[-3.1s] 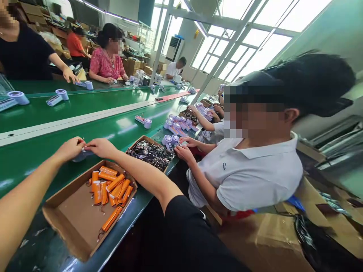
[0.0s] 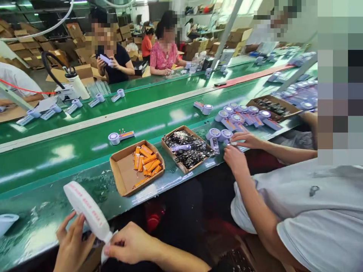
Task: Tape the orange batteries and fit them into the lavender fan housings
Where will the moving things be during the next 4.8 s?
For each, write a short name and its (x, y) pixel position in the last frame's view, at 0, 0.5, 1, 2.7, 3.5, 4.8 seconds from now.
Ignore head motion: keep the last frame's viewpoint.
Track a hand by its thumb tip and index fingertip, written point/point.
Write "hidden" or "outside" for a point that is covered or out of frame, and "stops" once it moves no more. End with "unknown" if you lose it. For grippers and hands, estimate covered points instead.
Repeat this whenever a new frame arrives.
white tape roll: (86, 210) (77, 202) (70, 194) (94, 162) stops
lavender fan housing: (7, 223) (7, 223) (7, 223) hidden (75, 153) (127, 137)
orange battery: hidden hidden hidden (148, 160) (144, 167) (129, 137)
right hand: (100, 263)/(104, 257) (127, 188)/(127, 184) (152, 163)/(152, 159) (143, 164)/(154, 154) (141, 170)/(145, 161) (136, 122)/(137, 124)

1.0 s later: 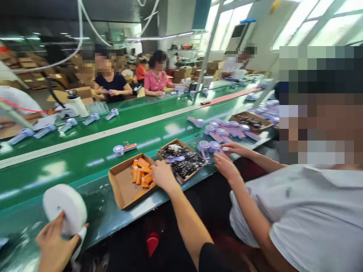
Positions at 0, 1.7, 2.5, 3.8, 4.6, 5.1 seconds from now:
white tape roll: (64, 209) (91, 174) (91, 174) (91, 174) (92, 177) (60, 207)
lavender fan housing: (124, 150) (124, 150) (124, 150) (124, 150) (146, 142) (154, 138)
orange battery: (130, 147) (130, 147) (130, 147) hidden (157, 139) (160, 135)
lavender fan housing: (3, 243) hidden (75, 163) (125, 147) (132, 140) (132, 140)
orange battery: hidden (146, 168) (143, 174) (128, 148) (136, 143) (136, 143)
left hand: (83, 220)/(73, 203) (10, 222)/outside (76, 173)/(71, 170) (125, 143)/(126, 140) (94, 189)/(91, 176) (65, 231)/(58, 220)
right hand: (150, 171)/(150, 168) (142, 172)/(152, 162) (140, 177)/(144, 169) (134, 133)/(135, 135) (157, 138)/(160, 137) (140, 166)/(149, 165)

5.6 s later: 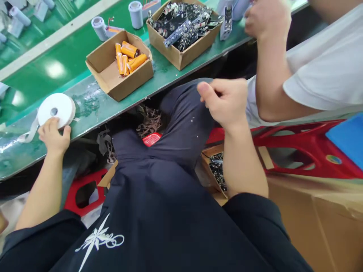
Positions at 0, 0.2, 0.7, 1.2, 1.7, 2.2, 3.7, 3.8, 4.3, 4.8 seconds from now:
left hand: (70, 128)/(57, 118) (70, 127)/(57, 119) (67, 127)/(55, 118) (65, 128)/(54, 119) (63, 125)/(51, 115) (63, 124)/(50, 114) (68, 122)/(55, 113) (67, 124)/(54, 115) (69, 130)/(58, 123) (71, 135)/(61, 128)
right hand: (198, 84)/(203, 105) (210, 124)/(207, 139) (177, 144)/(183, 155) (176, 138)/(182, 149) (174, 137)/(179, 148) (181, 135)/(185, 147) (182, 128)/(178, 140) (182, 132)/(178, 144) (181, 134)/(179, 145) (175, 130)/(178, 142)

